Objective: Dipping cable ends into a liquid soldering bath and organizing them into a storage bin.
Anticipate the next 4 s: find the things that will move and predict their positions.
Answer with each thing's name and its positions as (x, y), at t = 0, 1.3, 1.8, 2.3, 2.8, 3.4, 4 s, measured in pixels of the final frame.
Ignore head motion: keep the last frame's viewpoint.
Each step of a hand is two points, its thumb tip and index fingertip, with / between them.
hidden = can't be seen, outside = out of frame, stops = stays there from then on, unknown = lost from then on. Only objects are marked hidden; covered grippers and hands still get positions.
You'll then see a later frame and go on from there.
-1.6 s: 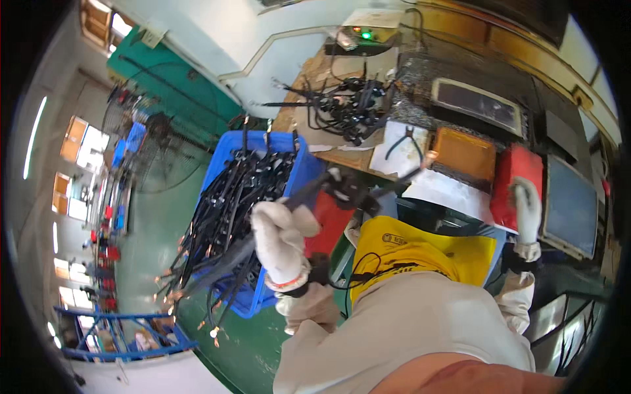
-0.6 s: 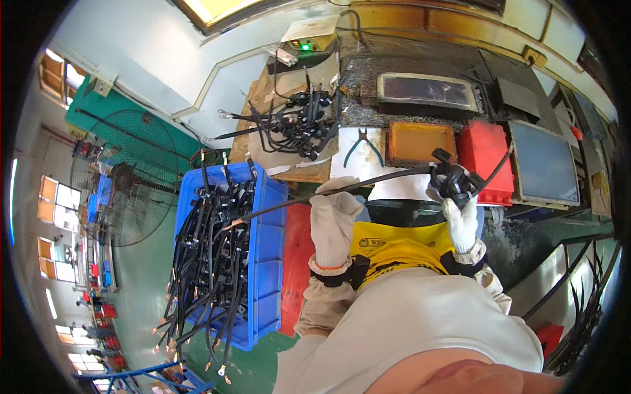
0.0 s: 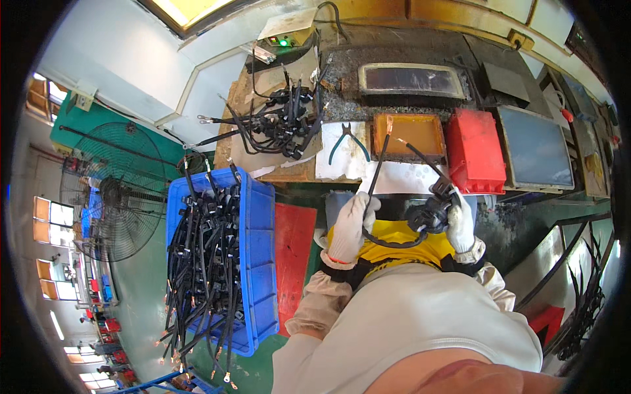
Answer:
black cable assembly with copper lugs: (426, 217) (439, 177) (441, 177) (449, 176) (443, 114) (465, 113) (462, 113)
left hand: (363, 196)/(374, 204) (383, 183)/(387, 183) (383, 183)/(388, 183) (388, 181)/(388, 177) (392, 148)/(377, 130) (418, 129)/(403, 114) (416, 122)/(405, 111)
right hand: (453, 201)/(440, 187) (453, 171)/(444, 174) (455, 172)/(445, 172) (463, 170)/(454, 169) (454, 110)/(442, 100) (472, 112)/(466, 105) (469, 110)/(463, 107)

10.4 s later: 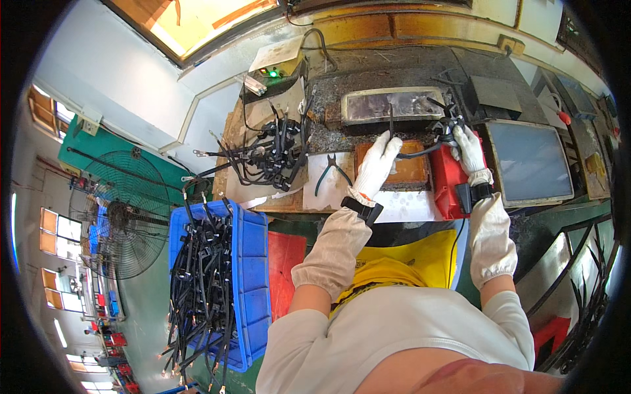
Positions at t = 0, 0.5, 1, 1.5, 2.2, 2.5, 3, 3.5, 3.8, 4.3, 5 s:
black cable assembly with copper lugs: (447, 135) (450, 127) (446, 126) (448, 130) (453, 130) (445, 127) (449, 126) (315, 124) (285, 131) (285, 133) (282, 137)
left hand: (398, 141)/(390, 135) (397, 145)/(386, 125) (396, 141)/(384, 123) (393, 140)/(384, 120) (398, 137)/(382, 116) (433, 137)/(426, 116) (445, 125)/(433, 120) (314, 127)/(305, 129) (289, 133)/(283, 134) (289, 137)/(281, 138) (286, 143)/(272, 137)
right hand: (456, 128)/(450, 129) (459, 130)/(458, 114) (459, 130)/(459, 114) (463, 129)/(459, 118) (471, 125)/(464, 119) (467, 123)/(461, 117) (473, 122)/(459, 113) (476, 120)/(459, 114) stops

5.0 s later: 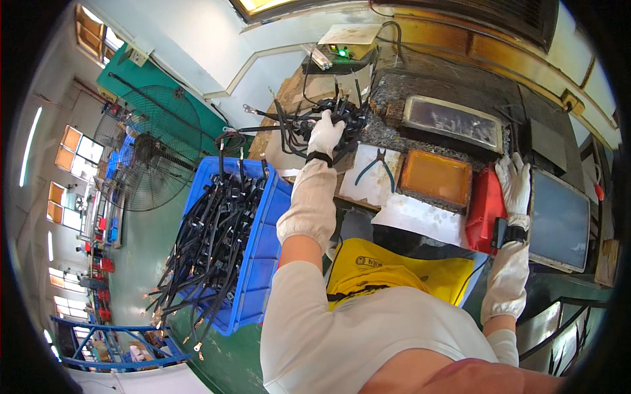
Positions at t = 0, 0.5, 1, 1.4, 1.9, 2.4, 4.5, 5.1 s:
left hand: (341, 123)/(327, 114) (270, 184)/(262, 179) (258, 205)/(258, 215) (257, 204)/(258, 215) (259, 204)/(260, 214) (259, 203)/(259, 215) (213, 217)/(220, 210) (219, 214)/(226, 208)
right hand: (528, 164)/(513, 153) (525, 163)/(512, 153) (526, 163)/(514, 154) (526, 163)/(515, 154) (522, 162)/(513, 153) (523, 163)/(515, 154) (510, 187)/(507, 179) (514, 189)/(510, 182)

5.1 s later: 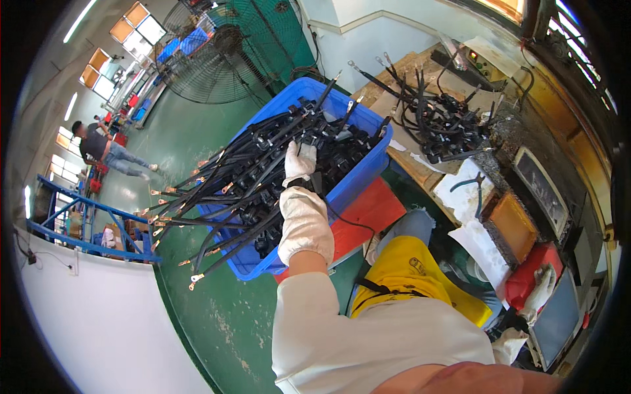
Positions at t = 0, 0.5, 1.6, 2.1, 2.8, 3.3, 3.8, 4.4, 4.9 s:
black cable assembly with copper lugs: hidden hidden (270, 142) (270, 142) (265, 150) (270, 146) (265, 143) (253, 151) (257, 143)
left hand: (289, 143)/(297, 140) (289, 140)/(298, 144) (248, 145)/(251, 143) (255, 146)/(251, 145) (238, 144)/(249, 145) (243, 142)/(257, 140) (242, 139)/(256, 137) (230, 147)/(244, 144) (223, 136)/(239, 129)

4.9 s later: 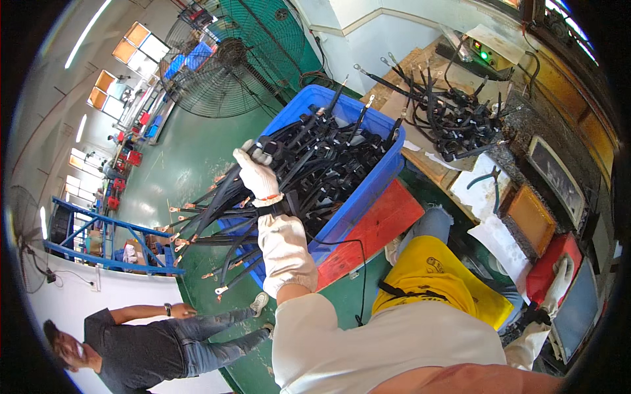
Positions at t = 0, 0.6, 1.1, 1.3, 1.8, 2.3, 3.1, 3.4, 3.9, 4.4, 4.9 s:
black cable assembly with copper lugs: (270, 155) (411, 181) (466, 248) (470, 253) (509, 268) (522, 272) (513, 261) (522, 255) (536, 244) (573, 229) (573, 248)
left hand: (235, 151)/(252, 142) (389, 160)/(406, 156) (459, 216)/(478, 234) (459, 215)/(474, 226) (416, 183)/(422, 178) (346, 173)/(371, 179) (412, 195)/(437, 203) (416, 199)/(438, 217) (452, 194)/(463, 224) (512, 197)/(500, 194) (536, 200)/(526, 190)
right hand: (564, 261)/(564, 254) (530, 259)/(529, 252) (461, 272)/(480, 224) (453, 280)/(488, 232) (490, 285)/(508, 269) (512, 288)/(521, 260) (510, 277)/(509, 258) (515, 264)/(524, 247) (528, 251)/(527, 244) (554, 248)/(559, 242) (547, 309)/(557, 313)

